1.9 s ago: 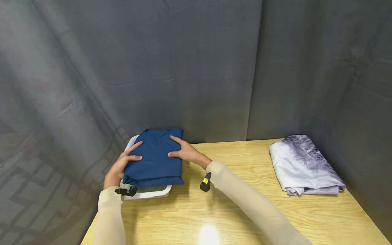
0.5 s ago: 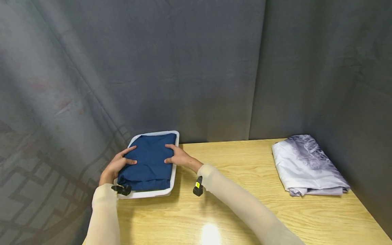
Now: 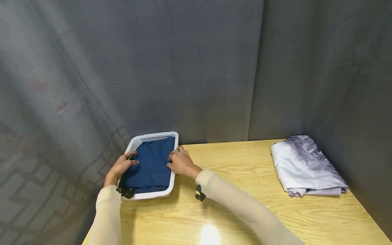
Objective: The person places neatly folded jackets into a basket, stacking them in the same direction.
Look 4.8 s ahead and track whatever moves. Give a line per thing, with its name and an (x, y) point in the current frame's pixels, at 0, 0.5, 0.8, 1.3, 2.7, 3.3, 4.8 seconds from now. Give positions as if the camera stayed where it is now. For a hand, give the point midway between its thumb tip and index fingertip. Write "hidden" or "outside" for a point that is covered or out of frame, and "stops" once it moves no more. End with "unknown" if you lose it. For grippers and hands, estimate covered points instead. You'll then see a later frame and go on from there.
left hand: (137, 159) (141, 161) (142, 157) (149, 150) (181, 140) (202, 141) (251, 153)
right hand: (169, 164) (169, 166) (170, 163) (177, 156) (211, 147) (228, 145) (271, 145)

